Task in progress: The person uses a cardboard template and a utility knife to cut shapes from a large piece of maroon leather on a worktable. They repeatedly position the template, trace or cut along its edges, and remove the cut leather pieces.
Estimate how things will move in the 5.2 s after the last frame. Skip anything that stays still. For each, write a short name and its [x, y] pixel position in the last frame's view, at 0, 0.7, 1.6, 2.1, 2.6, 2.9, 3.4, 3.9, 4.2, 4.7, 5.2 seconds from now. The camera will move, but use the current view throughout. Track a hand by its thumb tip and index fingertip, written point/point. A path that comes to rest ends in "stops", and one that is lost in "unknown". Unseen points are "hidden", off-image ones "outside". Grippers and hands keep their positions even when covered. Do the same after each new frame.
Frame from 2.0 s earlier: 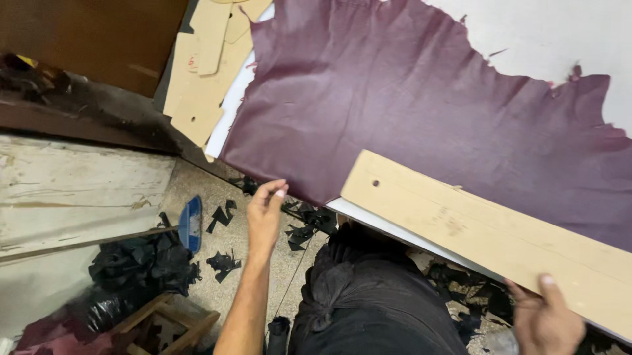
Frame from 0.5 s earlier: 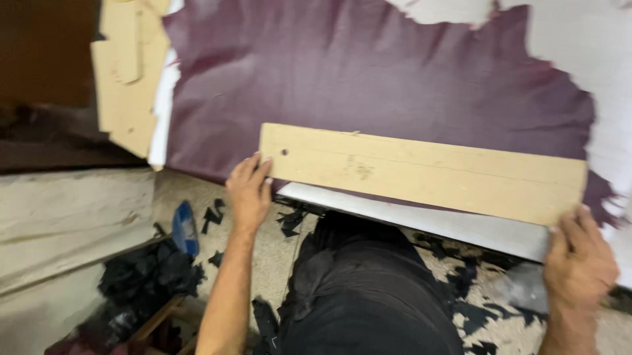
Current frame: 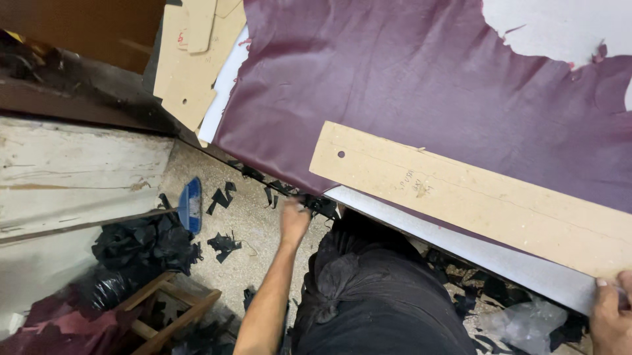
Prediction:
long cardboard template: [474, 202] [474, 196] [434, 186] [431, 184] [459, 193] [435, 196] [446, 185] [377, 210] [463, 192] [457, 194] [476, 196]
large maroon leather hide: [405, 94] [401, 94] [421, 97] stops
left hand: [309, 205]/[306, 190] [281, 208]/[276, 194] [328, 187]/[315, 163] [325, 183]/[308, 162] [341, 177]/[327, 146] [340, 173]/[339, 134] [336, 175]/[333, 136] [332, 171]/[330, 132] [335, 174]/[332, 135] [335, 177]/[329, 139] [357, 170]/[364, 139]
right hand: [601, 274]/[619, 272] [601, 265]/[619, 259] [605, 287]/[624, 272] [593, 271]/[606, 259] [598, 267]/[623, 257] [483, 342]/[501, 337] [552, 260]/[573, 243] [371, 339]/[381, 332] outside [582, 277]/[597, 268] [552, 249]/[570, 242]

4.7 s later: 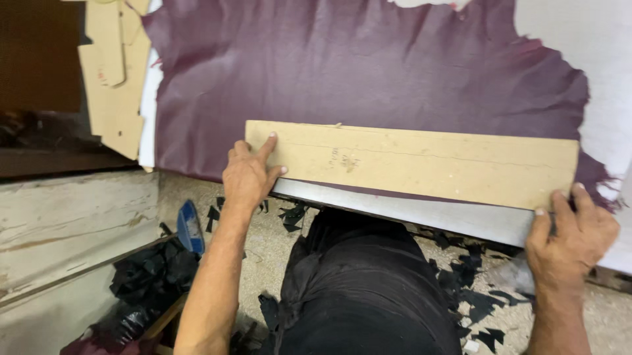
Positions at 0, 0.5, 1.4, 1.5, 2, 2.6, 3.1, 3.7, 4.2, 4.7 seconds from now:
long cardboard template: [407, 163] [419, 161] [409, 161] [415, 159] [392, 160] [378, 161] [375, 161] [376, 163] [410, 159] [416, 160]
large maroon leather hide: [351, 79] [351, 79] [325, 70] [324, 64] [311, 74] [336, 75] stops
left hand: [287, 172]/[272, 136] [304, 161]/[302, 129] [337, 160]/[349, 140] [336, 160]/[348, 141] [335, 162]/[335, 136] [384, 178]/[383, 145] [514, 201]/[522, 163] [520, 200]/[530, 166] [263, 161]/[256, 142] [294, 177]/[277, 156]
right hand: [548, 218]/[559, 205] [505, 196]/[518, 186] [317, 203]/[314, 197] [303, 209]/[299, 203] [433, 218]/[432, 216] [578, 214]/[603, 216] [550, 217]/[585, 205] [542, 222]/[548, 203] [558, 216]/[560, 209] [578, 222]/[581, 210]

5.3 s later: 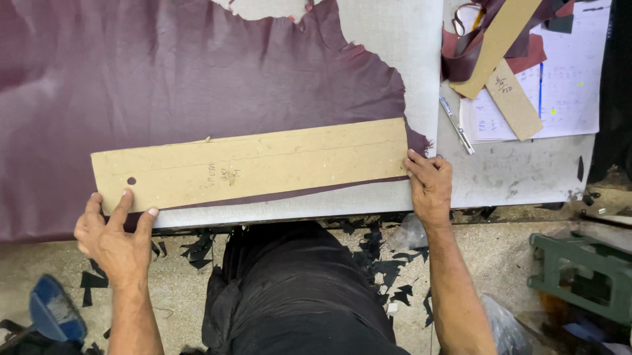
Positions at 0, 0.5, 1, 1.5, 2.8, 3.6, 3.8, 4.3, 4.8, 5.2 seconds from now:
long cardboard template: [255, 164] [251, 165] [256, 164] [285, 162] [279, 166] [282, 169] [274, 172] [275, 180] [255, 175] [248, 173]
silver utility knife: [456, 125] [456, 125] [456, 125] hidden [426, 109] [80, 156] [130, 149] [268, 137] [439, 146] [409, 136]
left hand: [159, 216]/[132, 201] [147, 219]/[121, 206] [142, 217]/[119, 201] [130, 211]/[115, 191] [198, 185]/[143, 152] [226, 194]/[162, 167] [220, 195]/[151, 169] [204, 202]/[123, 176] [228, 185]/[185, 145] [379, 174]/[385, 134]
right hand: [409, 174]/[405, 160] [399, 178]/[393, 166] [400, 179]/[393, 169] [409, 178]/[403, 172] [425, 127]/[423, 112] [162, 165]/[143, 149] [207, 169]/[183, 150] [312, 165]/[291, 145] [432, 162]/[435, 153] [402, 154]/[405, 141]

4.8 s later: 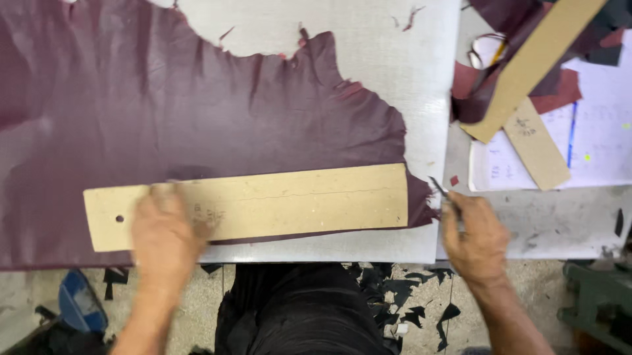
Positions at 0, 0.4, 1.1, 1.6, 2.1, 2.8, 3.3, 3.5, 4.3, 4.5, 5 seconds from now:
long cardboard template: [252, 206] [245, 203] [249, 205] [265, 198] [287, 194] [279, 199] [286, 201] [282, 203] [288, 200] [286, 199] [265, 201]
silver utility knife: [446, 197] [410, 178] [422, 266] [372, 258] [164, 211] [170, 205] [174, 260] [177, 261] [311, 230] [311, 228] [433, 220]
left hand: [223, 217]/[180, 176] [385, 209]/[394, 167] [392, 213]/[398, 166] [381, 212]/[399, 186] [207, 170]/[209, 164] [220, 179]/[222, 178] [226, 181]/[240, 185] [223, 187]/[234, 188] [158, 203]/[207, 187] [193, 207]/[216, 190] [295, 200]/[345, 186]
right hand: [444, 202]/[449, 192] [412, 189]/[417, 174] [422, 275]/[423, 260] [396, 282]/[383, 261] [165, 223]/[169, 205] [172, 209]/[175, 201] [179, 273]/[182, 259] [181, 275]/[185, 260] [331, 238]/[303, 222] [340, 239]/[319, 222] [452, 223]/[426, 212]

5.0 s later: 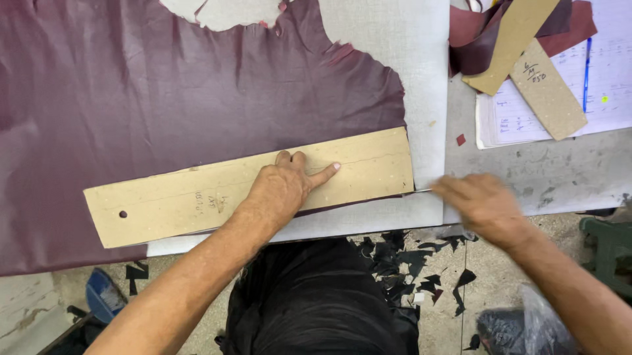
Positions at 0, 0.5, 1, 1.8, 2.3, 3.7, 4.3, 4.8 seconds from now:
long cardboard template: [255, 187] [252, 184] [249, 185] [243, 189] [399, 91] hidden hidden hidden
large maroon leather hide: [173, 99] [173, 99] [173, 99] [173, 99] [173, 99] [139, 101] [151, 91] [157, 95]
silver utility knife: [431, 189] [443, 164] [418, 179] [433, 185] hidden [474, 178] [427, 166] [429, 161]
rectangular maroon leather strip: hidden hidden hidden hidden [259, 191] [287, 184] [263, 190] [258, 187]
left hand: [285, 184]/[336, 164] [286, 178]/[331, 156] [377, 217]/[399, 181] [335, 210]/[332, 170] [285, 229]/[283, 204] [139, 198]/[131, 173] [145, 192]/[146, 179] unknown
right hand: [451, 191]/[423, 182] [435, 176]/[446, 155] [418, 197]/[419, 177] [427, 194]/[445, 172] [589, 183]/[572, 190] [448, 165]/[455, 174] [409, 162]/[422, 161] [529, 125]/[545, 113]

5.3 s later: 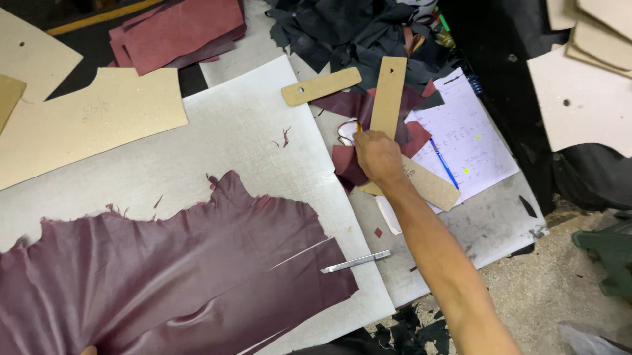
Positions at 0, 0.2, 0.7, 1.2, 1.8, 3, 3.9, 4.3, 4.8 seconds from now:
large maroon leather hide: [138, 271] [135, 278] [151, 281] [140, 288] [126, 289] stops
yellow marking pen: [359, 128] [360, 141] [361, 182] [310, 252] [246, 338] [299, 303] outside [289, 331] [417, 196]
rectangular maroon leather strip: [237, 316] [234, 321] [261, 310] [250, 313] [252, 314] [255, 314] [249, 317] [252, 317] [254, 309]
red-backed leather scrap: [347, 166] [347, 166] [339, 162] [371, 193] stops
left hand: [99, 344]/[102, 330] outside/[89, 351] outside outside outside outside outside outside outside
right hand: [363, 137]/[363, 135] [357, 127]/[359, 122] [359, 185]/[361, 181] [429, 179]/[430, 173] [246, 333]/[246, 325] [295, 298]/[296, 290] outside [286, 324]/[286, 322] [380, 239]/[392, 229]

